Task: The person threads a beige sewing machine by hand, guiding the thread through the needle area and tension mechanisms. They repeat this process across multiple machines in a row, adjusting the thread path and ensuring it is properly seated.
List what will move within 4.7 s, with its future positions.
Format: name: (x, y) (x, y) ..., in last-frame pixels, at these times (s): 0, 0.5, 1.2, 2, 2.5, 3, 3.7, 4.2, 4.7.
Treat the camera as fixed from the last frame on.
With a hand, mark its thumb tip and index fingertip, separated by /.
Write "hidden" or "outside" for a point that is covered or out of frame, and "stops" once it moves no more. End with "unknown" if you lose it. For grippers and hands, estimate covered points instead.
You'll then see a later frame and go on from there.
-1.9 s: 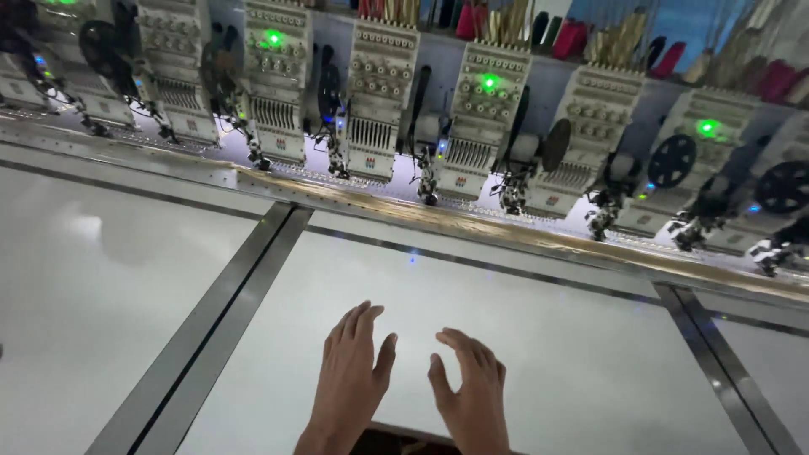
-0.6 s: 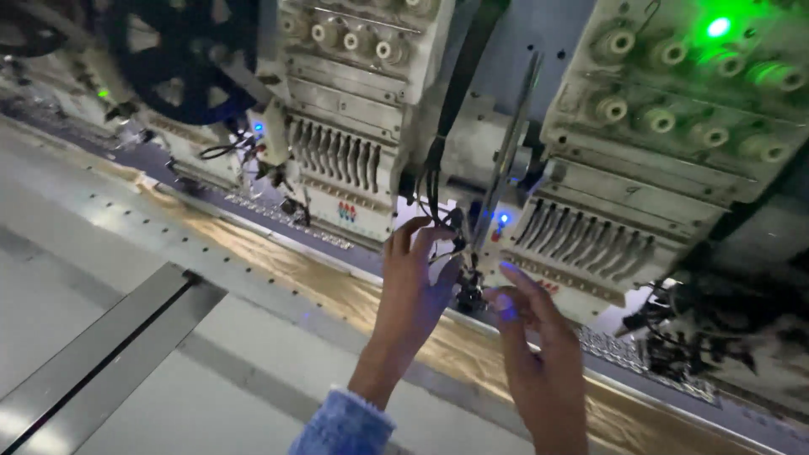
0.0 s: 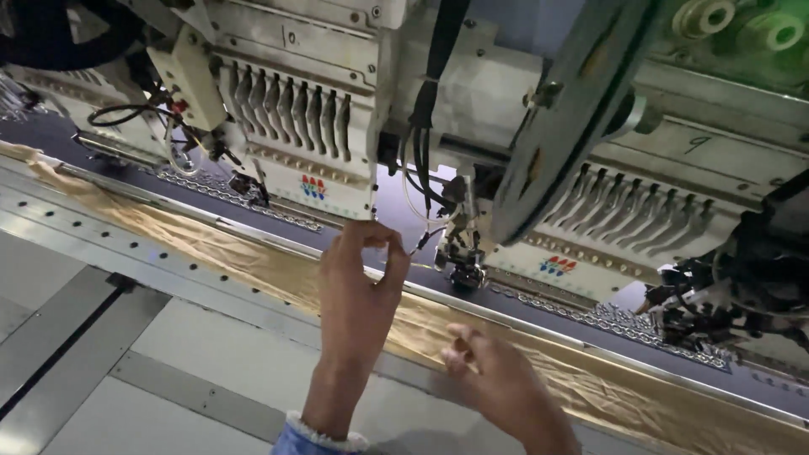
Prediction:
thin gold thread: (412, 252) (378, 253) (381, 253) (343, 247) hidden hidden hidden hidden hidden
left hand: (397, 244)/(390, 237) (359, 249)/(362, 234) (373, 269)/(362, 246) (339, 307)/(343, 298) (300, 332)/(316, 331) (441, 296)/(452, 305) (352, 362)/(376, 310) (504, 437)/(510, 416) outside
right hand: (443, 352)/(445, 328) (430, 344)/(449, 317) (422, 349)/(435, 323) (408, 355)/(437, 327) (390, 387)/(401, 365) (460, 384)/(479, 355) (329, 413)/(366, 362) outside/(637, 416) outside

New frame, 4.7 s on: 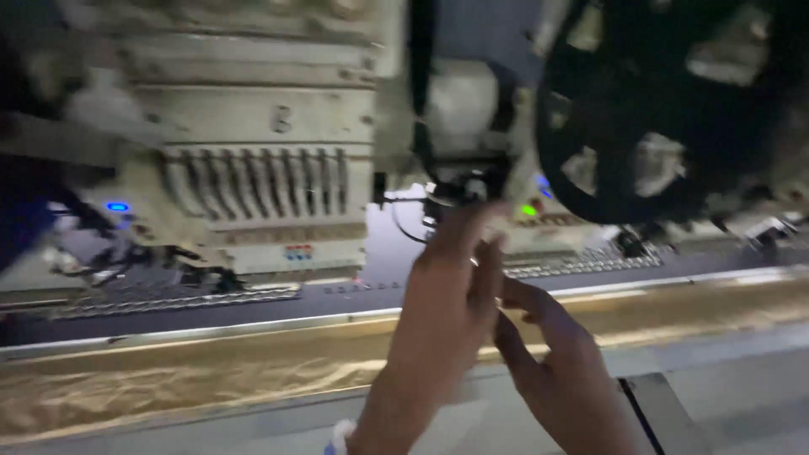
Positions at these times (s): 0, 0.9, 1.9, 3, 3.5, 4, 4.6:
thin gold thread: hidden (440, 266) (406, 288) (398, 267) (414, 286) stops
left hand: (496, 245)/(512, 208) (421, 282)/(422, 282) (387, 281)/(381, 295) (371, 285)/(372, 286) (382, 284)/(383, 308) (392, 321)/(388, 306) (403, 334)/(391, 303)
right hand: (504, 324)/(493, 287) (505, 320)/(499, 296) (403, 310)/(418, 284) (394, 318)/(411, 291) (395, 320)/(416, 298) (406, 315)/(413, 299) (410, 326)/(415, 298)

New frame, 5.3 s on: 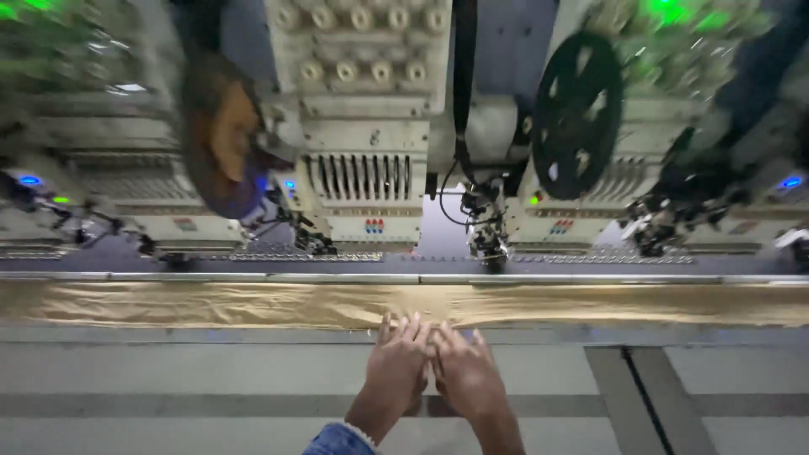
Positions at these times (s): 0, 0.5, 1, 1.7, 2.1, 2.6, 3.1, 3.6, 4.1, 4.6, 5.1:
left hand: (423, 361)/(430, 326) outside unknown
right hand: (436, 363)/(431, 336) outside unknown

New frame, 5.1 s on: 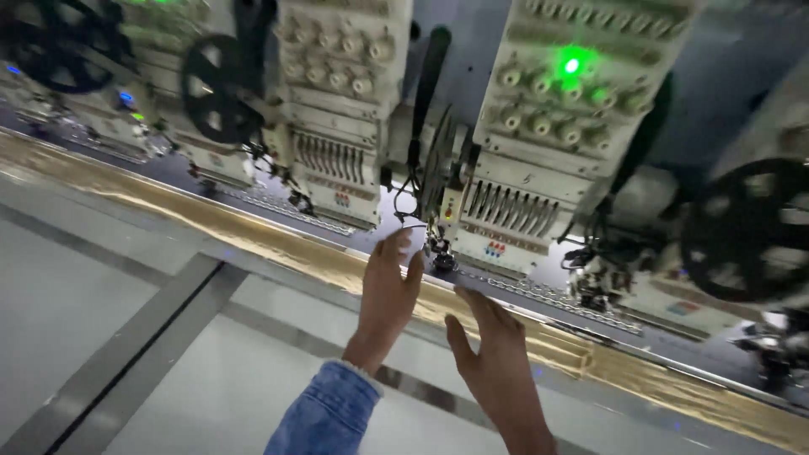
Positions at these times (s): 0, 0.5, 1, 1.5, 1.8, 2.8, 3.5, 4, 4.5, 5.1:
thin gold thread: hidden (385, 220) (382, 209) (415, 191) (427, 217) (417, 273) (400, 212) (454, 200) (424, 250) (383, 275)
left hand: (418, 254)/(410, 232) (383, 224)/(383, 219) (378, 219)/(378, 214) (368, 220)/(355, 205) (361, 236)/(351, 230) (403, 236)/(424, 246) unknown
right hand: (451, 321)/(455, 289) (403, 256)/(408, 239) (422, 213)/(423, 207) (423, 195)/(422, 192) (430, 223)/(427, 219) (416, 313)/(421, 303) (408, 222)/(403, 205) (466, 201)/(453, 204) (432, 251)/(426, 252) (389, 292)/(384, 286)

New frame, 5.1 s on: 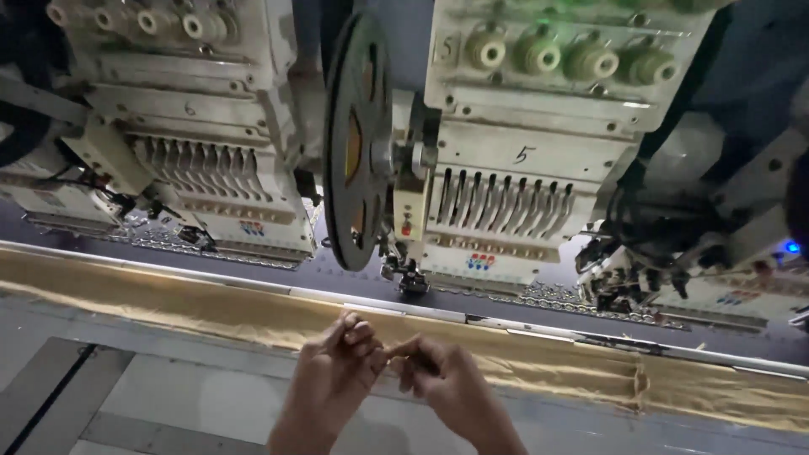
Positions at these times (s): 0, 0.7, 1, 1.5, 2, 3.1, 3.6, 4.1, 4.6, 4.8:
thin gold thread: (383, 351) (353, 281) (351, 287) (349, 278) (353, 275) (357, 284) (393, 295) (399, 290) (369, 283) (374, 287)
left hand: (347, 317)/(347, 327) (341, 279)/(345, 282) (341, 284)/(344, 294) (350, 282)/(335, 282) (354, 277)/(354, 279) (351, 283)/(341, 287) (396, 301)/(396, 288) (400, 296)/(406, 293) (362, 291)/(350, 304) (360, 282)/(350, 290)
right hand: (397, 374)/(387, 367) (418, 360)/(416, 371) (412, 353)/(412, 361) (416, 354)/(414, 359) (417, 353)/(413, 356) (425, 350)/(421, 354) (434, 351)/(430, 357) (434, 350)/(432, 357) (433, 350)/(431, 357) (430, 351)/(426, 360)

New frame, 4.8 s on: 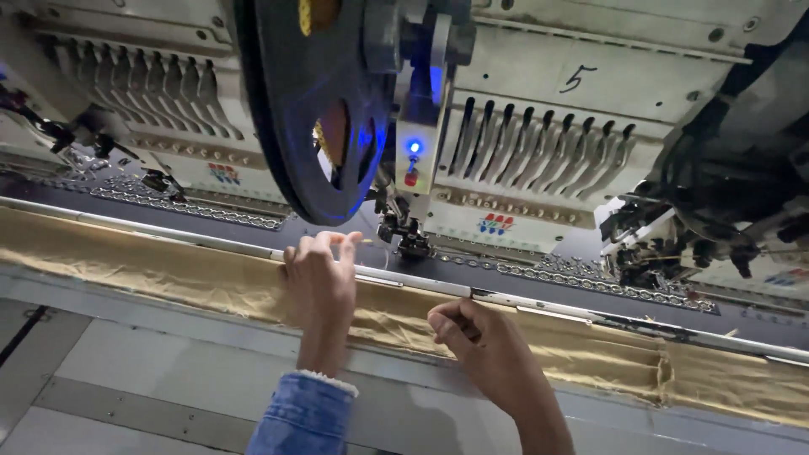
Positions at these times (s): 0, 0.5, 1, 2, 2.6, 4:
thin gold thread: (370, 243) (351, 237) (393, 249) (363, 237) hidden outside
left hand: (354, 236)/(343, 245) (334, 243)/(297, 298) (393, 257)/(385, 246) (355, 248)/(365, 255) (576, 351)/(586, 363) outside
right hand: (433, 318)/(428, 327) (431, 320)/(427, 328) (427, 323)/(423, 327) (431, 322)/(427, 325) (531, 402)/(531, 416) outside

